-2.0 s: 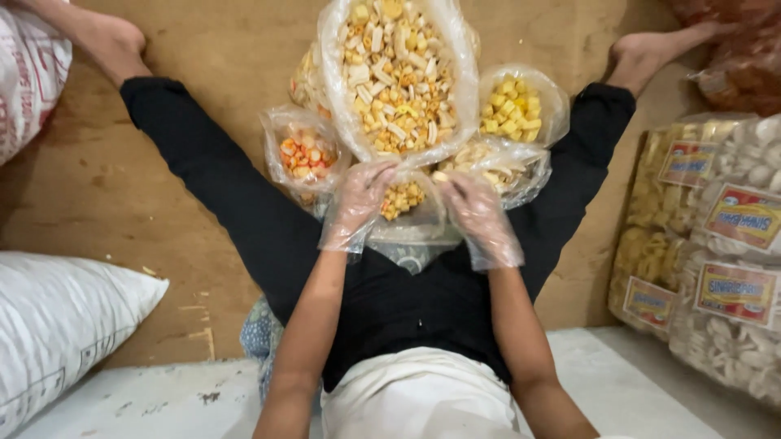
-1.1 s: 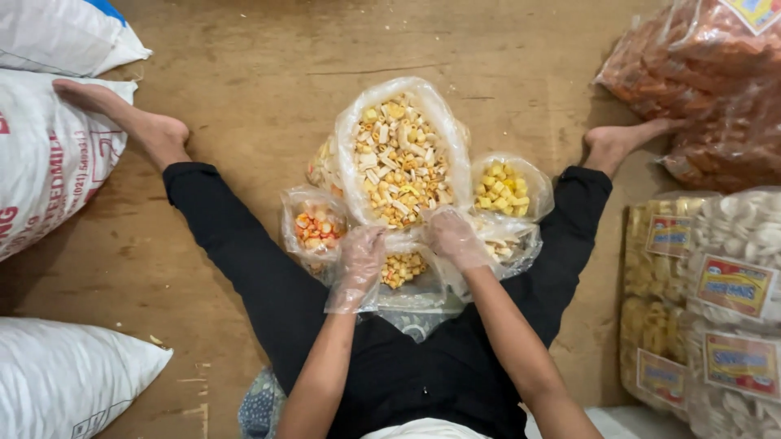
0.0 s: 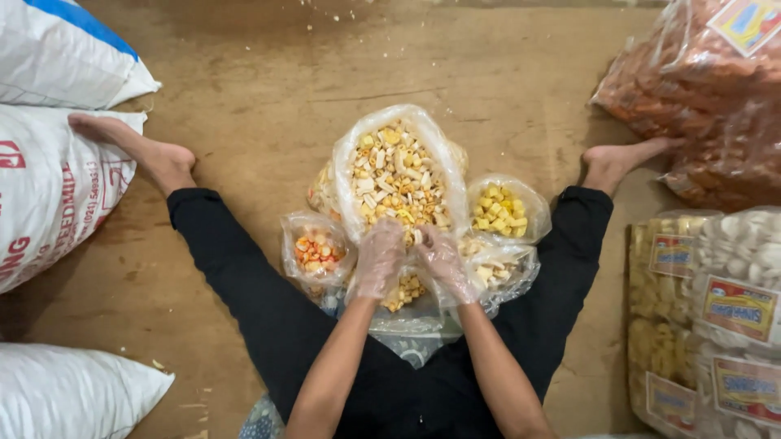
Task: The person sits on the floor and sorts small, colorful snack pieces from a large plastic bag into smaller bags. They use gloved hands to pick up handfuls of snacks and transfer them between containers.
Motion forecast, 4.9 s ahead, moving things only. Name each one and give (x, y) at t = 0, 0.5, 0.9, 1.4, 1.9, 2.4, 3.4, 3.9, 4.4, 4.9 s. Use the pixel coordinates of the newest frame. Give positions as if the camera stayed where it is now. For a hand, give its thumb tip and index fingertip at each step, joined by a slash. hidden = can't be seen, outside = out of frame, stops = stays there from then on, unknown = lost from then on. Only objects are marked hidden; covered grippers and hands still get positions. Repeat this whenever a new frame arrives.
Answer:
handful of mixed snack pieces: (408, 235) (385, 231) (402, 278) (401, 265) (403, 265) (407, 263) (406, 263) (407, 267) (407, 270) (420, 266)
left hand: (399, 232)/(411, 232) (387, 232)/(386, 225) (403, 282)/(401, 269) (403, 274)/(400, 253) (405, 264)/(410, 253) (420, 268)/(431, 267) (414, 263)/(414, 255) (413, 259)/(413, 253) (413, 261)/(413, 253) (429, 274)/(423, 259)
right hand: (412, 248)/(412, 233) (423, 249)/(423, 248) (479, 269)/(475, 280) (474, 294)/(480, 300) (446, 287)/(461, 273) (407, 268)/(405, 275) (398, 270)/(401, 272) (398, 272)/(404, 277) (398, 271)/(404, 278) (430, 276)/(433, 268)

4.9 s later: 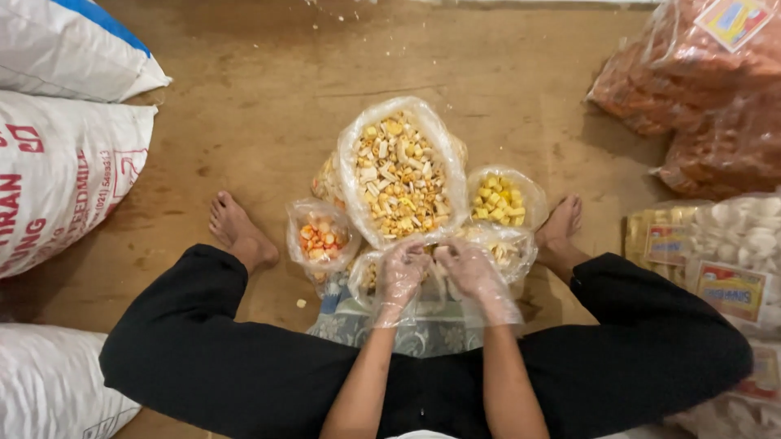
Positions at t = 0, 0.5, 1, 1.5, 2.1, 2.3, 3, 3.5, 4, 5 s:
left hand: (431, 258)/(425, 245) (405, 232)/(398, 214) (381, 207)/(392, 193) (391, 201)/(400, 200) (401, 199)/(400, 195) (398, 207)/(400, 201) (401, 193)/(399, 182) (406, 225)/(403, 212) (411, 276)/(407, 275) (414, 282)/(413, 290)
right hand: (432, 257)/(435, 251) (470, 271)/(476, 261) (426, 245)/(428, 240) (407, 207)/(404, 197) (402, 203)/(403, 198) (405, 204)/(407, 200) (413, 212)/(414, 208) (407, 275)/(403, 270) (388, 212)/(392, 220) (395, 234)/(393, 238)

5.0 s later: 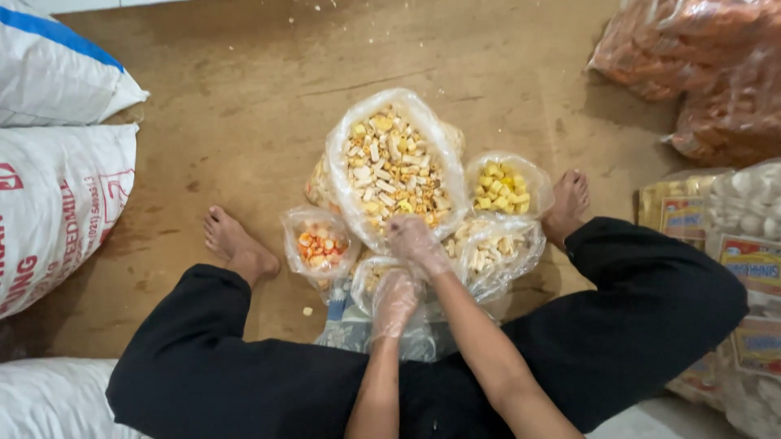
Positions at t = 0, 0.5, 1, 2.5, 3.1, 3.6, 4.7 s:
left hand: (412, 281)/(412, 288) (410, 277)/(410, 286) (408, 286)/(408, 289) (413, 261)/(406, 272) (418, 265)/(407, 267) (401, 254)/(391, 241) (400, 251)/(410, 281)
right hand: (388, 234)/(386, 238) (417, 263)/(412, 266) (403, 268)/(398, 272) (402, 302)/(406, 303) (403, 299)/(402, 281) (404, 272)/(405, 268) (411, 286)/(411, 286)

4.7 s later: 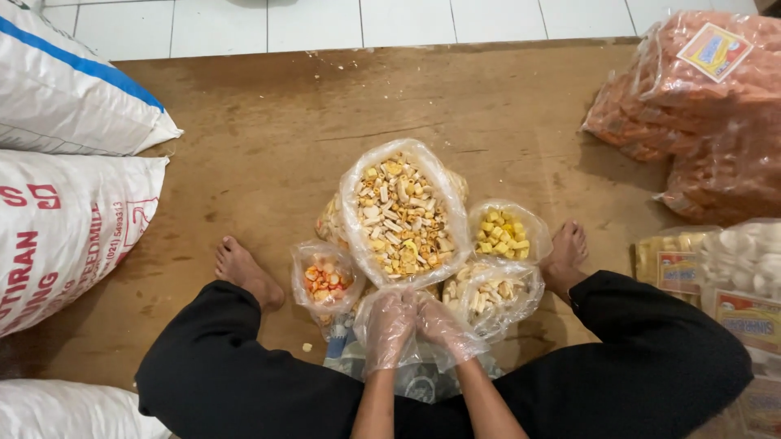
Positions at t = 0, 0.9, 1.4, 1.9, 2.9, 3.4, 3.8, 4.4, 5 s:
left hand: (408, 287)/(416, 317) (412, 290)/(411, 318) (406, 317)/(409, 330) (415, 296)/(423, 293) (407, 293)/(415, 295) (402, 298)/(406, 282) (399, 291)/(402, 282) (409, 291)/(411, 282) (408, 293)/(409, 284)
right hand: (416, 326)/(415, 325) (414, 329)/(429, 326) (424, 346)/(420, 347) (404, 311)/(404, 311) (413, 288)/(407, 301) (409, 308)/(404, 321) (407, 328)/(402, 334) (410, 328)/(410, 318) (402, 325)/(406, 323)

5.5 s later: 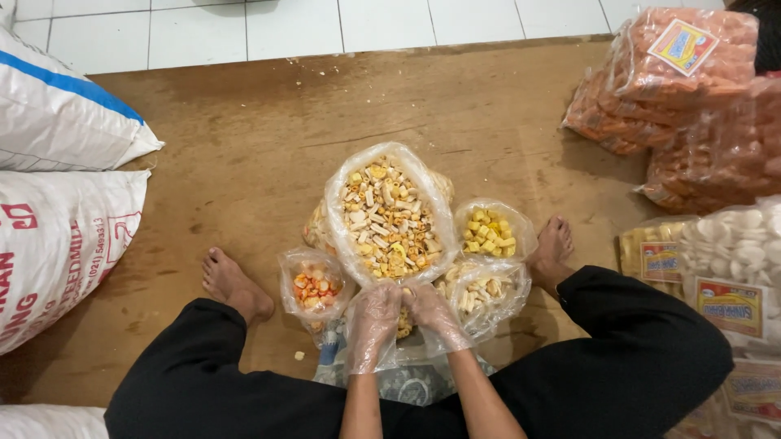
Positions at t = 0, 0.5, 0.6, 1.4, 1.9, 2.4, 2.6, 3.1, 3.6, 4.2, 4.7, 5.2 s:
left hand: (396, 288)/(398, 304) (394, 288)/(395, 303) (393, 291)/(398, 305) (388, 302)/(387, 316) (376, 283)/(376, 293) (381, 284)/(379, 295) (382, 287)/(380, 297) (399, 289)/(395, 289) (401, 288)/(399, 273) (401, 300)/(407, 272) (398, 288)/(403, 275) (392, 292)/(392, 290)
right hand: (399, 293)/(394, 303) (397, 302)/(395, 311) (394, 308)/(391, 307) (398, 330)/(399, 331) (388, 329)/(393, 335) (391, 327)/(398, 334) (394, 332)/(404, 332) (400, 283)/(398, 269) (400, 275)/(397, 276) (391, 280)/(386, 279) (388, 283)/(386, 281) (381, 287)/(378, 287)

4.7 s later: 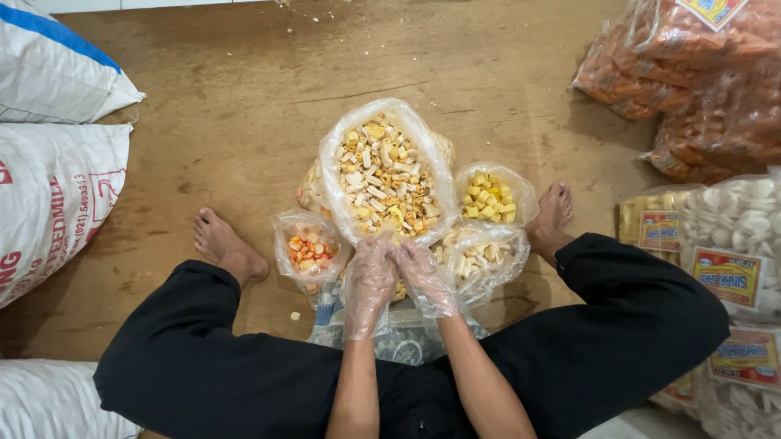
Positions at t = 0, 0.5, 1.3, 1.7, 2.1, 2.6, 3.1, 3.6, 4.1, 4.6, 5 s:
left hand: (393, 254)/(397, 240) (387, 257)/(386, 255) (400, 253)/(394, 250) (385, 255)/(391, 237) (386, 249)/(392, 240) (384, 254)/(383, 268) stops
right hand: (382, 248)/(380, 246) (375, 252)/(372, 252) (384, 263)/(383, 260) (385, 268)/(385, 265) (382, 273)/(385, 271) (382, 279)/(387, 277) (390, 278)/(394, 283) (385, 274)/(389, 282) (386, 275)/(392, 283) (379, 286)/(384, 292) (378, 298)/(381, 290)

